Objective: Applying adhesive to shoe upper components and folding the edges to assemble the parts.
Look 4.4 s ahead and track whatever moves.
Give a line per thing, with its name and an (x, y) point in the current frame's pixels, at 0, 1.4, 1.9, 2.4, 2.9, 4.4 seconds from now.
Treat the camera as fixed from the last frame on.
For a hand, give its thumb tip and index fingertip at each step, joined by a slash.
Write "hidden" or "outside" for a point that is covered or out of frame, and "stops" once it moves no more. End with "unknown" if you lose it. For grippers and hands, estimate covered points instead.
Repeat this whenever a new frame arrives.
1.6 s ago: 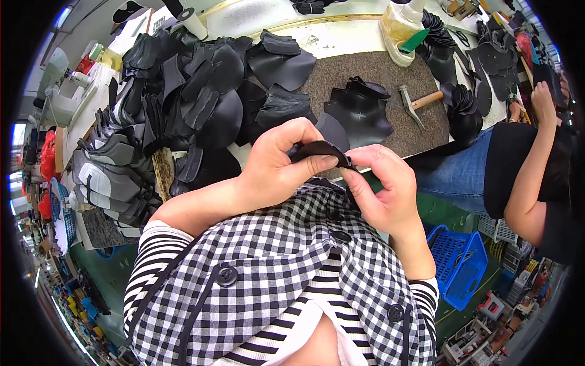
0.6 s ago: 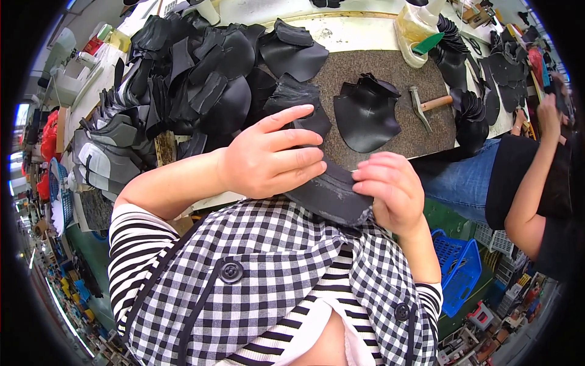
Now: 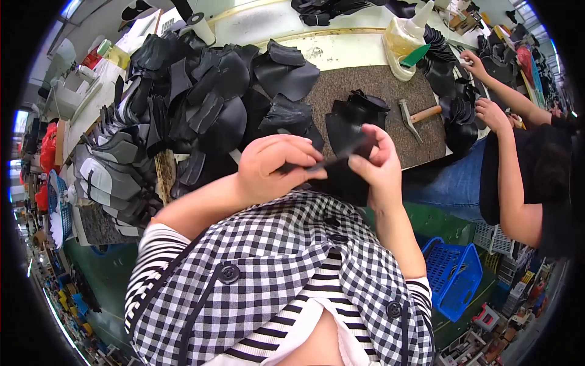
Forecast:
black leather shoe upper piece: (346, 160) (318, 169) (332, 164) (361, 161) (353, 129) (339, 120)
black leather shoe upper piece: (289, 121) (289, 121) (289, 121) (289, 121) (289, 121) (322, 168)
left hand: (314, 176)/(307, 169) (304, 148)/(302, 141) (310, 140)/(302, 131) (318, 147)/(320, 141) (269, 127)/(270, 126) (301, 157)/(309, 147)
right hand: (346, 164)/(362, 132) (339, 161)/(344, 154) (353, 153)/(353, 151) (371, 150)/(370, 146) (383, 120)/(385, 115) (332, 171)/(332, 155)

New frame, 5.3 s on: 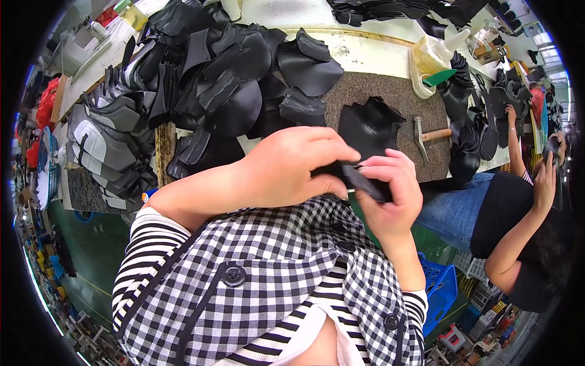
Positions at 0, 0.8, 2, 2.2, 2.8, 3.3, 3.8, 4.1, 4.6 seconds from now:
black leather shoe upper piece: (355, 178) (341, 188) (359, 191) (349, 189) (355, 187) (349, 194) (346, 189) (344, 189) (338, 196)
left hand: (330, 166)/(348, 164) (329, 183)/(344, 171) (340, 179)/(344, 172) (329, 174)/(337, 177) (330, 176)/(347, 173) (341, 188)/(348, 180) (333, 179)/(343, 178) (334, 180)/(342, 178) (327, 186)/(344, 173)
right hand: (353, 184)/(362, 172) (354, 194)/(364, 184) (357, 192)/(365, 179) (354, 190)/(364, 173) (362, 182)/(370, 171) (361, 188)/(371, 177) (363, 190)/(373, 179) (364, 192)/(370, 180) (362, 192)/(362, 180)

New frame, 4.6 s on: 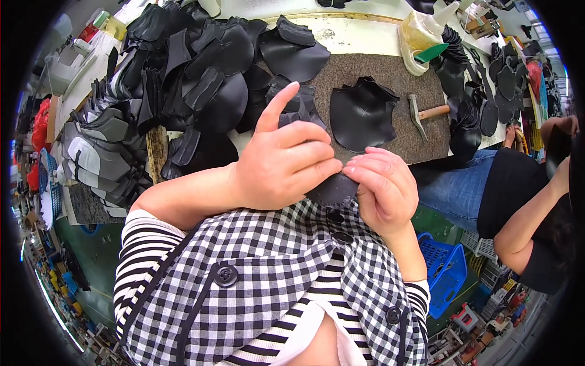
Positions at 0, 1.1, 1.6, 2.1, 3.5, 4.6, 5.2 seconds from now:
black leather shoe upper piece: (329, 186) (339, 150) (345, 153) (349, 155) (338, 164) (342, 172) (346, 174)
left hand: (316, 176)/(332, 161) (320, 162)/(324, 141) (320, 140)/(325, 121) (321, 136)/(321, 125) (307, 133)/(308, 127) (316, 144)/(312, 133) (333, 157)/(332, 148)
right hand: (354, 180)/(352, 167) (348, 136)/(371, 101) (354, 151)/(363, 131) (363, 149)/(370, 135) (372, 157)/(377, 148) (368, 161)/(374, 154) (361, 159)/(366, 151)

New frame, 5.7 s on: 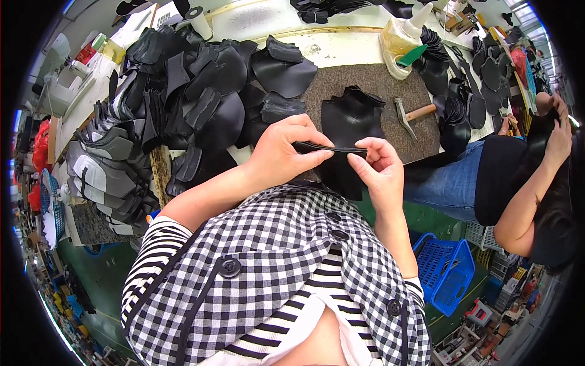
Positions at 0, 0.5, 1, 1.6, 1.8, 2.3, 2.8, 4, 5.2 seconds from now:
black leather shoe upper piece: (340, 170) (338, 168) (337, 172) (338, 168) (337, 167) (335, 164) (334, 162) (323, 159) (348, 152)
left hand: (326, 157)/(329, 147) (324, 155)/(326, 145) (324, 160)/(326, 150) (327, 158)/(325, 145) (325, 155)/(323, 144) (322, 152)/(321, 143) (323, 151)/(322, 142) (319, 131)/(323, 135) (291, 140)/(299, 129)
right hand: (349, 158)/(358, 143) (350, 146)/(351, 136) (355, 148)/(352, 135) (356, 146)/(354, 133) (355, 145)/(352, 132) (355, 144)/(354, 131) (356, 141)/(363, 136) (356, 137)/(347, 138) (353, 147)/(358, 135)

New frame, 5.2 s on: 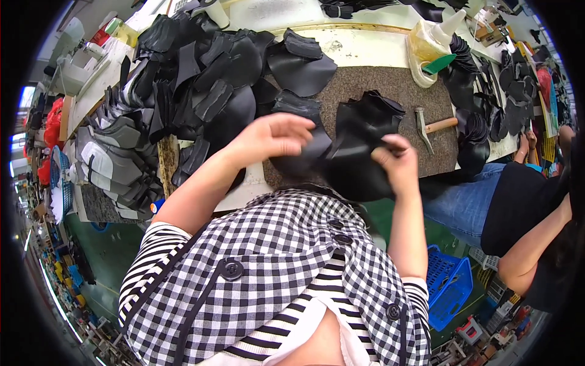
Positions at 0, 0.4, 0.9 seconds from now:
black leather shoe upper piece: (358, 165) (367, 130) (367, 130)
black leather shoe upper piece: (300, 151) (290, 143) (287, 150)
left hand: (300, 146)/(309, 135) (290, 96)/(283, 96) (285, 108)/(278, 97)
right hand: (365, 158)/(372, 146) (308, 137)/(310, 118) (311, 160)/(305, 151)

